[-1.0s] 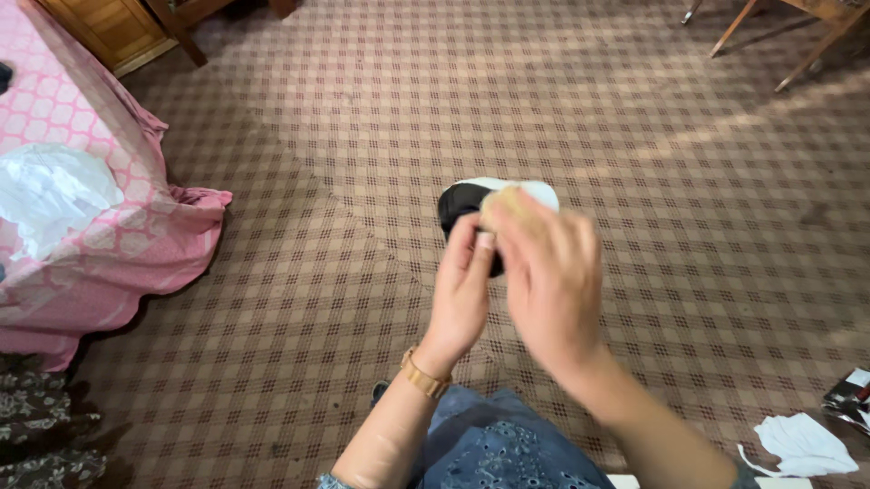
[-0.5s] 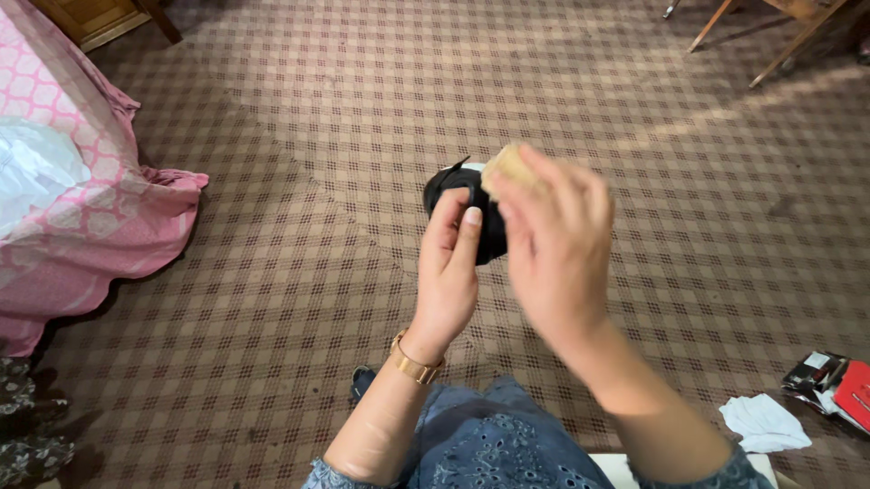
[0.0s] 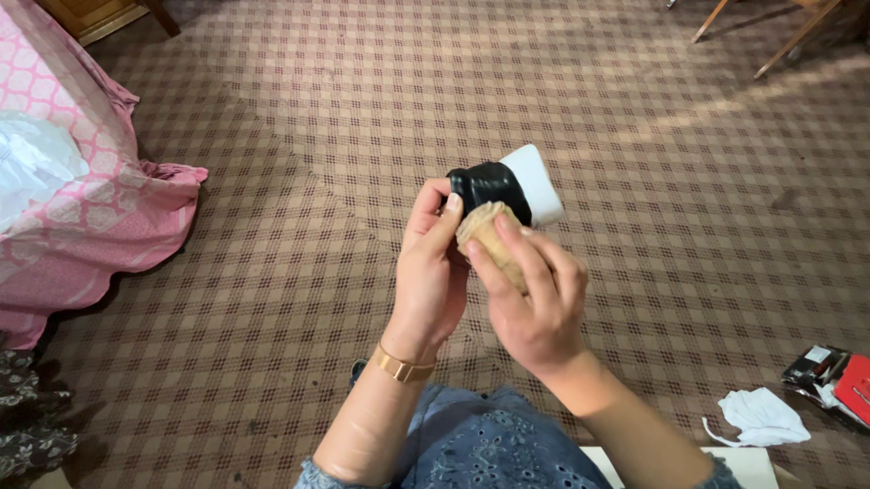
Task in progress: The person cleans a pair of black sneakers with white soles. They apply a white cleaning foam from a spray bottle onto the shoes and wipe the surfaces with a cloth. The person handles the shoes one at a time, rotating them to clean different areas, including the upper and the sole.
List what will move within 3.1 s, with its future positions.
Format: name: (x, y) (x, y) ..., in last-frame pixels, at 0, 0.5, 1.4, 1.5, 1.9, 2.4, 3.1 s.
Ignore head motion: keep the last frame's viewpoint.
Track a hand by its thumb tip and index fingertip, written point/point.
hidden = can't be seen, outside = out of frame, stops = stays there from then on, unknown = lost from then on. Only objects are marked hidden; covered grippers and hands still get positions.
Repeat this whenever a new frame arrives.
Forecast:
black sneaker with white sole: (500, 194) (512, 191) (494, 217) (505, 224) (484, 232) (485, 255) (462, 233)
tan cleaning cloth: (492, 242) (519, 238) (558, 225) (562, 226) (576, 224) (478, 154) (503, 232)
left hand: (458, 204)/(470, 198) (472, 211)/(482, 187) (422, 159)/(440, 166) (468, 199)/(472, 184) (453, 205)/(457, 182) (464, 219)/(465, 193) (444, 202)/(449, 176)
right hand: (488, 249)/(470, 232) (496, 254)/(494, 253) (531, 272)/(555, 181) (539, 268)/(555, 185) (587, 231)/(582, 199) (490, 191)/(487, 158) (500, 255)/(505, 230)

